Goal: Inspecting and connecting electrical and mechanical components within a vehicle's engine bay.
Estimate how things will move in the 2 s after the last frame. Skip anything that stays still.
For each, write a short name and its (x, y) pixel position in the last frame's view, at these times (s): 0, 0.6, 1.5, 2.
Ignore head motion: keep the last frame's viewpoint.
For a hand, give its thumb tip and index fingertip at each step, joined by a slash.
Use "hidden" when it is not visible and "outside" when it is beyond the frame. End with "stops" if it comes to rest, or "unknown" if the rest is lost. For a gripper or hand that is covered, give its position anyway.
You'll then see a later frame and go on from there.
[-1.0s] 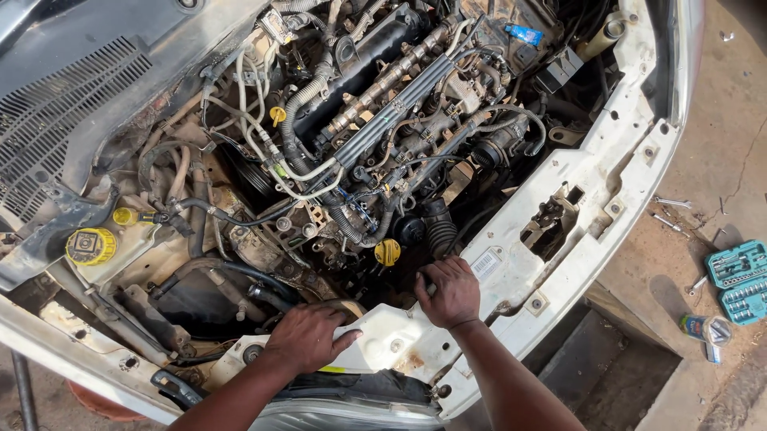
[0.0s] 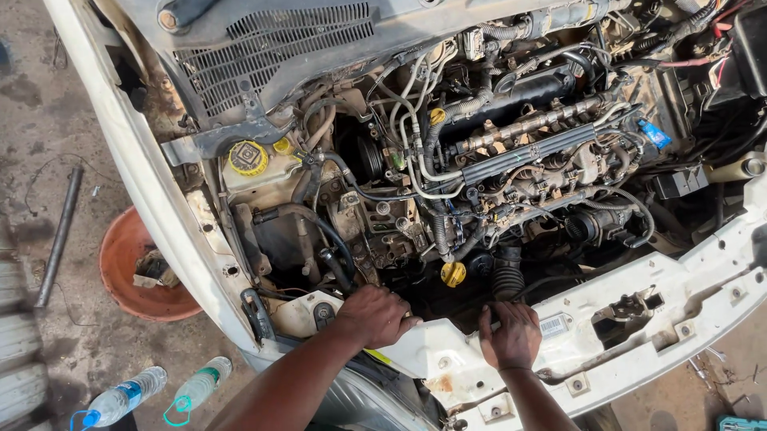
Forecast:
left hand: (418, 322)/(391, 321) (416, 321)/(389, 319) (415, 314)/(388, 306) (411, 315)/(396, 294)
right hand: (488, 308)/(492, 311) (487, 306)/(493, 308) (473, 301)/(482, 303) (466, 303)/(476, 296)

